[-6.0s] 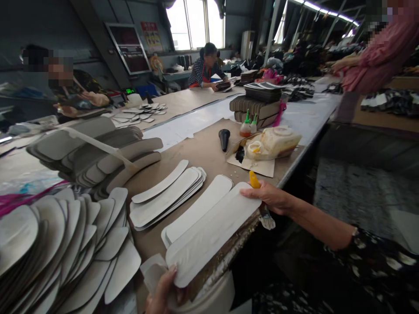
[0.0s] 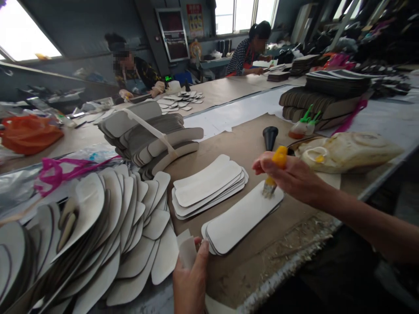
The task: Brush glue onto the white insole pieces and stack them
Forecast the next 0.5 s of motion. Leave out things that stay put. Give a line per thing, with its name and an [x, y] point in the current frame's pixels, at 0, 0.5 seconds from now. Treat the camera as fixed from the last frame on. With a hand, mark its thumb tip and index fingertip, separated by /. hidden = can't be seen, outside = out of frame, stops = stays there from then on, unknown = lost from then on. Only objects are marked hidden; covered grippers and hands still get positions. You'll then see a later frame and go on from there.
yellow glue brush: [270, 200] [258, 215]

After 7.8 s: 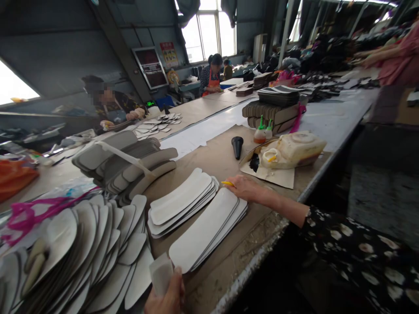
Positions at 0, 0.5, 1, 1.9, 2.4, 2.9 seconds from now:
yellow glue brush: [229, 184] [245, 205] [223, 263] [236, 207] [185, 239] [186, 242]
bunch of thin translucent strips: hidden [169, 290] [193, 305] outside [160, 280] [163, 275]
single thin translucent strip: hidden hidden hidden [246, 261] [223, 240] [226, 241]
right hand: [225, 185]/[228, 189] [232, 211]/[234, 215] [204, 291]/[215, 283] [217, 216]/[228, 221] [184, 256]/[191, 251] [186, 255]/[191, 249]

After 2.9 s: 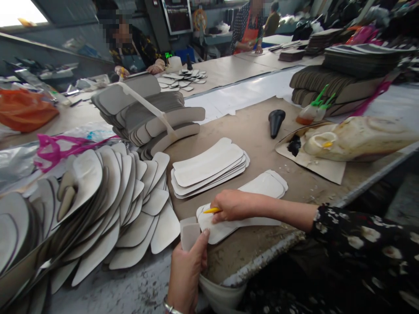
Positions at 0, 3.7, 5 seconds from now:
yellow glue brush: [213, 210] [302, 187] [310, 204]
bunch of thin translucent strips: [191, 235] [185, 250] [171, 260]
white insole piece: [241, 206] [240, 219] [235, 224]
single thin translucent strip: [259, 221] [238, 213] [234, 215]
left hand: [206, 228]/[202, 246] [207, 241]/[204, 258] [191, 248]/[186, 256]
right hand: [214, 222]/[216, 218] [278, 185]/[291, 193] [281, 190]/[292, 198]

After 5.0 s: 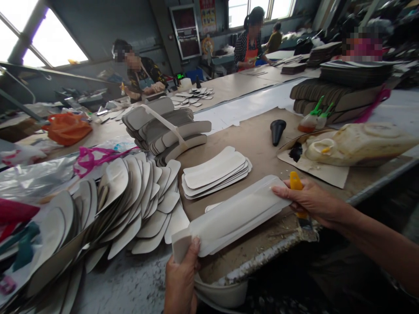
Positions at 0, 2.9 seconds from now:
yellow glue brush: [299, 199] [266, 176]
white insole piece: [236, 217] [219, 169]
right hand: [272, 188]/[285, 196] [262, 154]/[257, 174]

